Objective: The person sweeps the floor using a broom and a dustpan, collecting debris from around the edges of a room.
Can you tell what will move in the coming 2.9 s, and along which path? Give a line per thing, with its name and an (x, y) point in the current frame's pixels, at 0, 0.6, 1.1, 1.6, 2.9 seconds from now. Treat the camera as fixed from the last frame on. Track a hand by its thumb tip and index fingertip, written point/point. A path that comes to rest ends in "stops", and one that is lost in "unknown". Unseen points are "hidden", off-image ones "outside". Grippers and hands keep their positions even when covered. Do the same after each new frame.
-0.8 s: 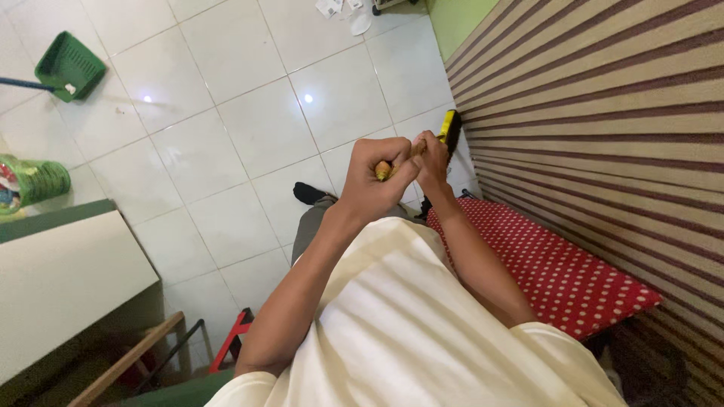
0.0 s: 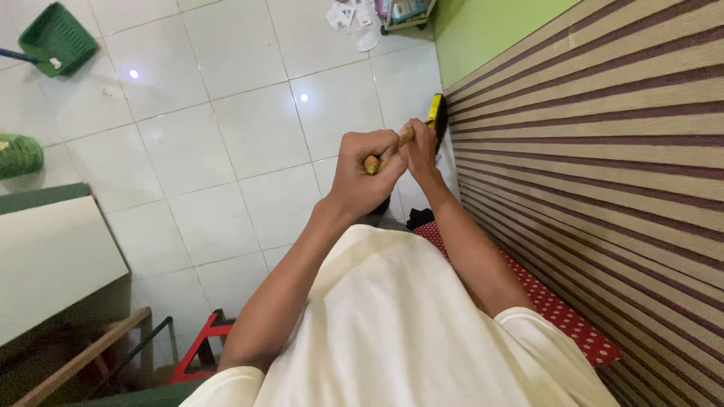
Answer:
yellow broom with black bristles: (406, 137) (387, 83) (378, 46) (389, 23) (329, 39)
round white scrap: (366, 42) (366, 42) (366, 42) (366, 42) outside
left hand: (396, 157)/(373, 164) (365, 86)/(339, 90) (355, 36)/(329, 47) outside/(355, 21) outside/(318, 37)
right hand: (403, 131)/(406, 135) (392, 90)/(392, 95) (387, 58)/(386, 64) (389, 47)/(388, 46) (335, 72)/(333, 70)

